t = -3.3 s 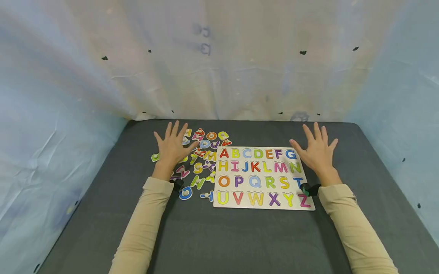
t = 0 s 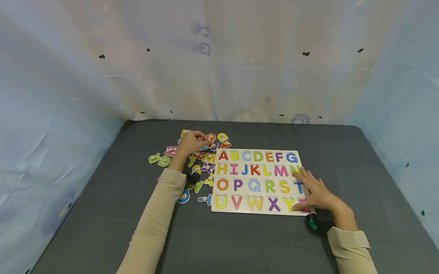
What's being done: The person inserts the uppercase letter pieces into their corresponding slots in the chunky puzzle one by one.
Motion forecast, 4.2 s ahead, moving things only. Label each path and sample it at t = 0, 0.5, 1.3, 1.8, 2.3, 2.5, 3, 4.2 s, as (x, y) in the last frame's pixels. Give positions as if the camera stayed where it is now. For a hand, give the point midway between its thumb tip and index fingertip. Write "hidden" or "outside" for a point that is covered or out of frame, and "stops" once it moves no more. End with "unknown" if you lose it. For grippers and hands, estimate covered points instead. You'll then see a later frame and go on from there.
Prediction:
red letter A piece: (209, 140) (219, 149) (223, 155) stops
left hand: (206, 141) (214, 148) (221, 155) (221, 156) (217, 153) (209, 150) (195, 154) (177, 159)

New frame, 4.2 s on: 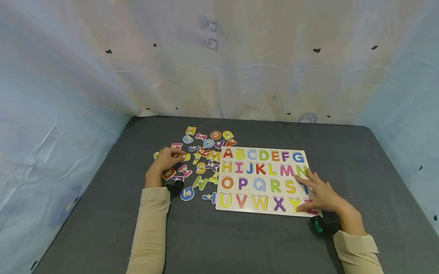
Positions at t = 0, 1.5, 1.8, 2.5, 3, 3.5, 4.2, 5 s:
yellow letter B piece: (185, 158) (196, 153) (202, 151) (217, 149) (230, 151) (240, 154) stops
left hand: (182, 156) (192, 152) (197, 151) (213, 148) (227, 149) (237, 152) (238, 154) (230, 145)

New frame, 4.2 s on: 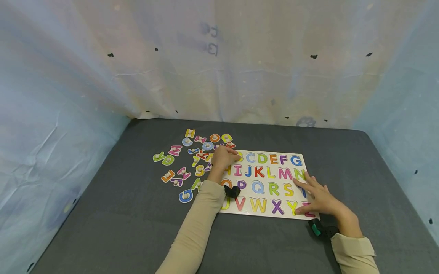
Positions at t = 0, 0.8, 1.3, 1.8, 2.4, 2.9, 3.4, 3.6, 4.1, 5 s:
light blue letter C piece: (187, 142) (187, 142) (187, 142) (187, 142) (188, 142) (188, 142) (195, 139) (202, 139) (220, 142) (249, 153)
left hand: (236, 156) (229, 148) (202, 138) (183, 137) (182, 140) (182, 140) (189, 138) (196, 139) (216, 141) (245, 153)

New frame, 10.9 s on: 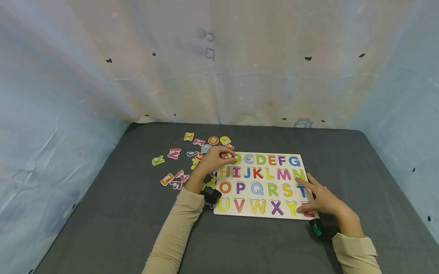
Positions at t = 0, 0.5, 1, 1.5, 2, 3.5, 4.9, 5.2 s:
green letter D piece: (237, 159) (252, 158) (259, 158) stops
left hand: (234, 159) (249, 158) (255, 157) (259, 157) (259, 158) (233, 159) (187, 170) (178, 176)

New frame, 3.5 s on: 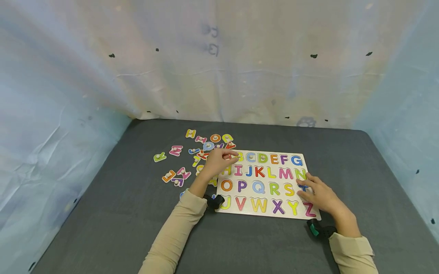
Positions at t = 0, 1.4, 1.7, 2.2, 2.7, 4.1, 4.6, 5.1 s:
purple letter F piece: (177, 182) (177, 182) (177, 182) (177, 182) (178, 182) (197, 169) (214, 163) (236, 157)
left hand: (235, 158) (189, 167) (179, 174) (175, 182) (174, 183) (193, 171) (210, 165) (234, 159)

